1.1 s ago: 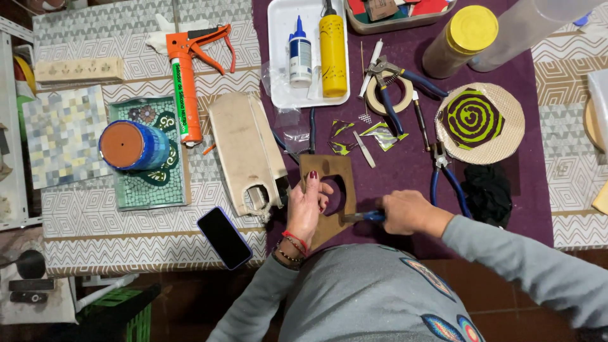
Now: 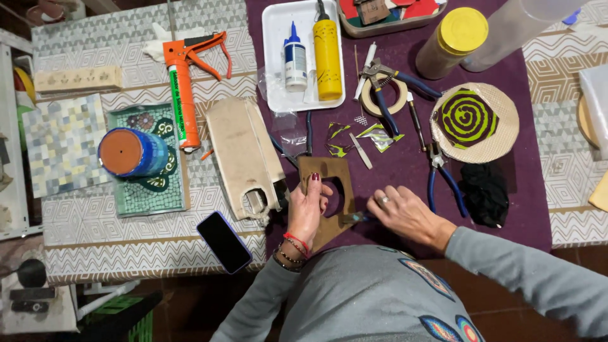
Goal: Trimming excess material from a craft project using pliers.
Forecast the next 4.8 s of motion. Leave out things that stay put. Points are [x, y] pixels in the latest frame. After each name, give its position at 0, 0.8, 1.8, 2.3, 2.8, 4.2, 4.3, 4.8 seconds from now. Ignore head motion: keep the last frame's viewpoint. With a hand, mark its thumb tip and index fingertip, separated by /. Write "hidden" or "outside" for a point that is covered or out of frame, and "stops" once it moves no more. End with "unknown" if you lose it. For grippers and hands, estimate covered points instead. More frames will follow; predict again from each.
right hand: [383, 203]/[373, 197] [381, 203]/[375, 198] [383, 202]/[375, 196] [380, 228]/[388, 235] [401, 208]/[387, 189] [387, 203]/[379, 199] stops

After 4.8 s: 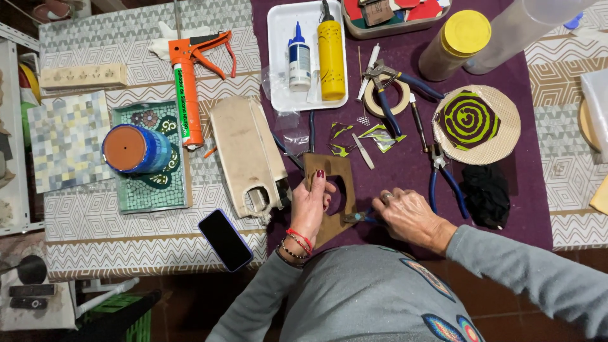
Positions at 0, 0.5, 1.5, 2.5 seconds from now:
right hand: [391, 210]/[385, 202] [389, 233]/[386, 216] [382, 203]/[380, 202] [384, 234]/[389, 237]

